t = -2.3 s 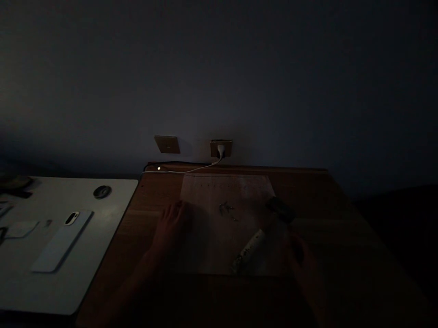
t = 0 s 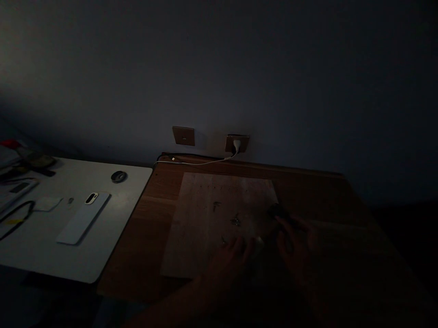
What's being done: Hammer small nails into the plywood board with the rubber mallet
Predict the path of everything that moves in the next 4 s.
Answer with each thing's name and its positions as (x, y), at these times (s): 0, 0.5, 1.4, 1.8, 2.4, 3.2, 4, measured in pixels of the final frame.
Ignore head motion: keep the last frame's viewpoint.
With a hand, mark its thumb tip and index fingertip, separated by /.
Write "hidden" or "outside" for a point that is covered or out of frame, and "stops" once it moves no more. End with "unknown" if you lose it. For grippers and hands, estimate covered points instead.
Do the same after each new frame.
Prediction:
rubber mallet with black head and white grip: (266, 235) (220, 222) (126, 197) (132, 194) (165, 193) (178, 194) (169, 196)
left hand: (246, 267)/(255, 243) (196, 253)/(201, 229) (149, 222)/(145, 232) (150, 218)/(154, 230) (172, 212)/(174, 218) (175, 215)/(173, 216) (171, 219)/(171, 225)
right hand: (282, 231)/(277, 218) (298, 227)/(297, 221) (205, 188)/(201, 188) (203, 188)/(198, 189) (204, 188)/(205, 186) (216, 202)/(210, 201) (209, 188)/(205, 189)

